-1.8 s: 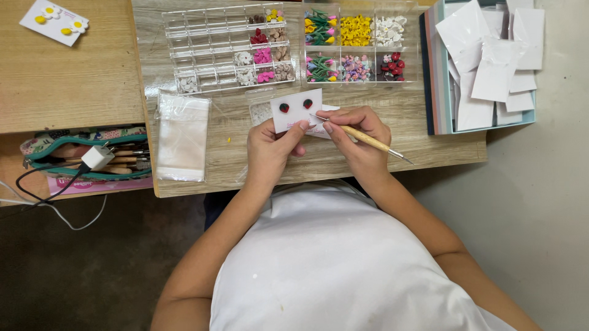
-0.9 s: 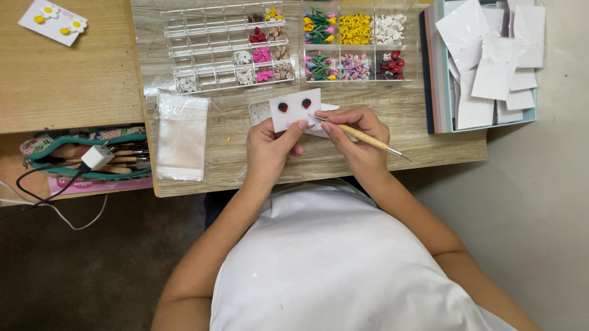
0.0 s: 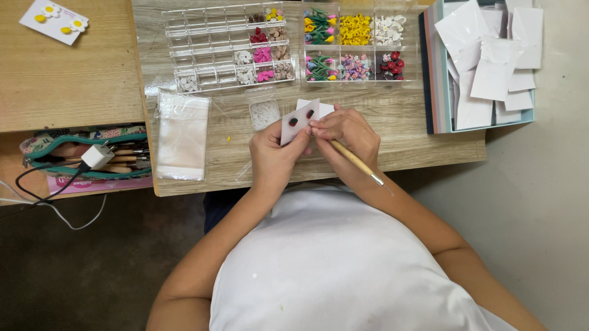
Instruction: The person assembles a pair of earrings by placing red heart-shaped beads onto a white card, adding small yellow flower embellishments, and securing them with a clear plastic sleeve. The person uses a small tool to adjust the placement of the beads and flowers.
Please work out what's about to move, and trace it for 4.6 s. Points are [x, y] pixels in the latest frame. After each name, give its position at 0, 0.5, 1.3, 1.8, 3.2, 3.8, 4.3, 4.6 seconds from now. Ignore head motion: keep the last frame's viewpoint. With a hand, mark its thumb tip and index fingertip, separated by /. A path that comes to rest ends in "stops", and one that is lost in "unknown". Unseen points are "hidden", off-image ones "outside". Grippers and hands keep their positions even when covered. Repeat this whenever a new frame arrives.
wooden-handled needle tool: [352, 159] [356, 153] [360, 150] [357, 156] [355, 149] [382, 130] [354, 107] [352, 103]
left hand: [308, 128]/[310, 131] [310, 130]/[309, 135] [311, 130]/[310, 138] [311, 129]/[306, 133] [308, 131]/[306, 134] [303, 126]/[296, 129] [301, 128]/[291, 127] [310, 129]/[302, 131]
right hand: [311, 127]/[319, 138] [314, 125]/[322, 134] [318, 126]/[327, 134] [318, 128]/[323, 136] [315, 125]/[324, 132] [358, 119]/[353, 142] [353, 111]/[360, 105] [342, 116]/[342, 110]

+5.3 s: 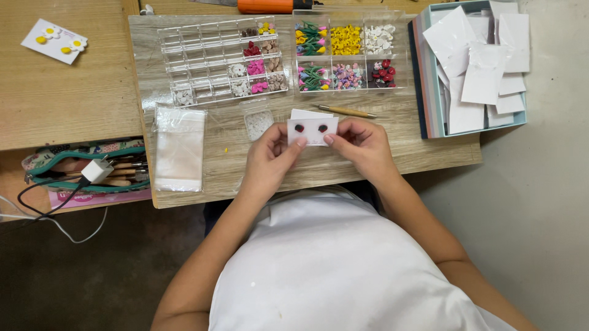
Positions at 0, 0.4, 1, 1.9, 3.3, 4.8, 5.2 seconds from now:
white card with strawberry earrings: [312, 131] [316, 133] [317, 136] [344, 35] [341, 39] [350, 47] [346, 46]
small white daisy stud: hidden hidden hidden hidden [382, 47] [336, 67] [336, 56]
left hand: [304, 141]/[299, 138] [302, 142]/[298, 145] [303, 145]/[300, 142] [327, 51]/[323, 42] [325, 59]/[325, 54] [334, 62]/[339, 42] [327, 64]/[327, 45]
right hand: [324, 139]/[330, 140] [322, 141]/[330, 143] [327, 140]/[330, 141] [387, 41]/[383, 36] [381, 51]/[385, 36] [340, 65]/[348, 61] [368, 44]/[373, 34]

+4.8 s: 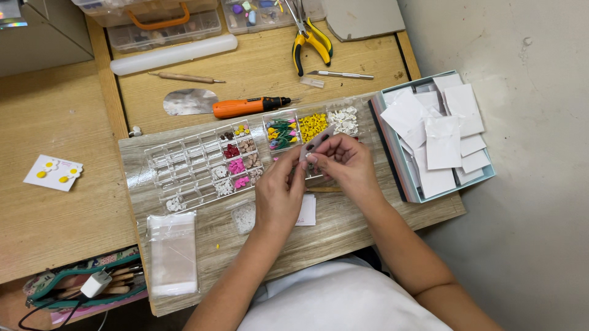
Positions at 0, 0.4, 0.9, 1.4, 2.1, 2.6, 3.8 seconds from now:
white card with strawberry earrings: [316, 143] [312, 143] [307, 145] [308, 146] [298, 172] [283, 194] [289, 194]
small white daisy stud: [307, 158] [304, 155] [298, 154] [299, 156] [289, 184] [275, 205] [277, 206]
small white daisy stud: hidden hidden hidden hidden [329, 190] [306, 203] [307, 198]
left hand: [302, 163]/[304, 146] [298, 163]/[295, 146] [294, 163]/[292, 150] [296, 164]/[294, 152] [294, 194]/[285, 178] [281, 215]/[277, 210] [284, 213]/[284, 212]
right hand: [310, 157]/[317, 151] [331, 138]/[335, 129] [345, 129]/[343, 122] [343, 128]/[344, 122] [328, 192]/[334, 185] [307, 202]/[310, 197] [308, 200]/[312, 174]

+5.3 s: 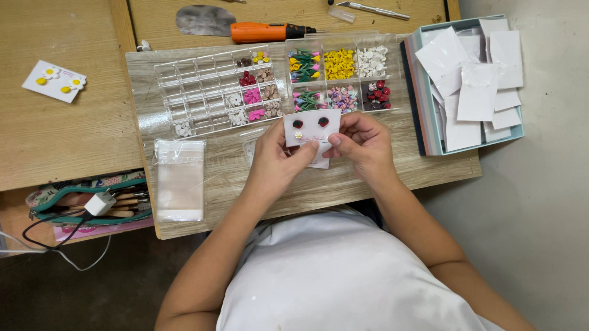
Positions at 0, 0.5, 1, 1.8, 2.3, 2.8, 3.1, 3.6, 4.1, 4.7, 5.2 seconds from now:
left hand: [314, 141]/[305, 134] [326, 139]/[308, 133] [324, 141]/[312, 134] [322, 138]/[313, 130] [316, 136]/[310, 144] [317, 133]/[313, 140] [319, 133]/[314, 140] [314, 134]/[309, 141] [328, 144]/[312, 126] stops

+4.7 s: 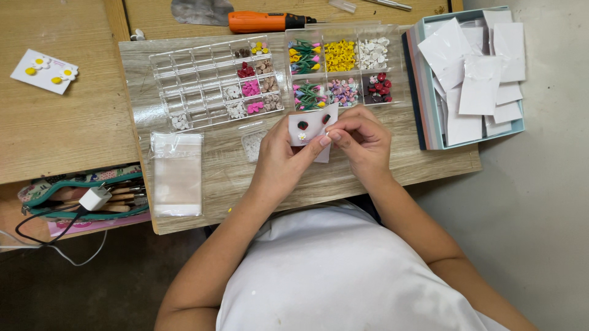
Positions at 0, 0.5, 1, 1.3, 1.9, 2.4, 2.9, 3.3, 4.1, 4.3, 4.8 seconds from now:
white card with strawberry earrings: [314, 125] [315, 125] [315, 122] [319, 124] [297, 95] [246, 88] [191, 121] [253, 128] [272, 125] [280, 128] [287, 129]
small white daisy stud: [302, 137] [303, 136] [304, 133] [308, 134] [284, 105] [232, 103] [182, 137] [238, 142] [261, 137] [270, 138] [277, 139]
small white daisy stud: [327, 133] [328, 130] [328, 129] [323, 121] [311, 101] [264, 94] [209, 123] [263, 135] [284, 131] [293, 133] [300, 135]
left hand: [327, 136]/[314, 123] [327, 135]/[314, 126] [326, 134]/[315, 121] [330, 136]/[320, 121] [306, 104]/[296, 110] [256, 98]/[252, 104] [203, 131]/[198, 132] [257, 139]/[248, 137] [256, 140]/[252, 131] [264, 142]/[260, 133] [269, 142]/[266, 134]
right hand: [331, 130]/[330, 127] [332, 128]/[330, 127] [334, 127]/[349, 117] [332, 124]/[347, 122] [279, 229]/[258, 218] [262, 232]/[245, 203] [253, 190]/[250, 182] [289, 135]/[285, 124] [291, 137]/[306, 123] [290, 137]/[301, 127] [298, 136]/[303, 129]

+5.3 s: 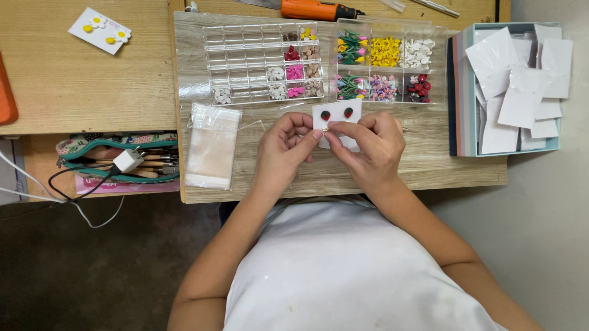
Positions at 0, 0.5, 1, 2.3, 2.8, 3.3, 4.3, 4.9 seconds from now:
white card with strawberry earrings: [337, 121] [340, 123] [331, 115] [316, 129] [300, 128] [251, 130] [252, 133] [255, 133]
small white daisy stud: [325, 130] [327, 129] [317, 125] [303, 138] [288, 140] [242, 142] [242, 145] [246, 146]
small white daisy stud: [342, 123] [342, 123] [342, 123] hidden hidden hidden [264, 138] [269, 137]
left hand: [319, 132]/[314, 124] [318, 132]/[314, 126] [305, 123]/[303, 120] [327, 138]/[316, 126] [315, 137]/[304, 132] [267, 134]/[258, 137] [265, 144]/[258, 134] [267, 145]/[262, 135]
right hand: [328, 129]/[333, 125] [328, 131]/[338, 122] [351, 124]/[351, 126] [336, 136]/[338, 142] [332, 134]/[328, 137] [301, 129]/[301, 128] [289, 135]/[291, 130] [290, 135]/[291, 130]

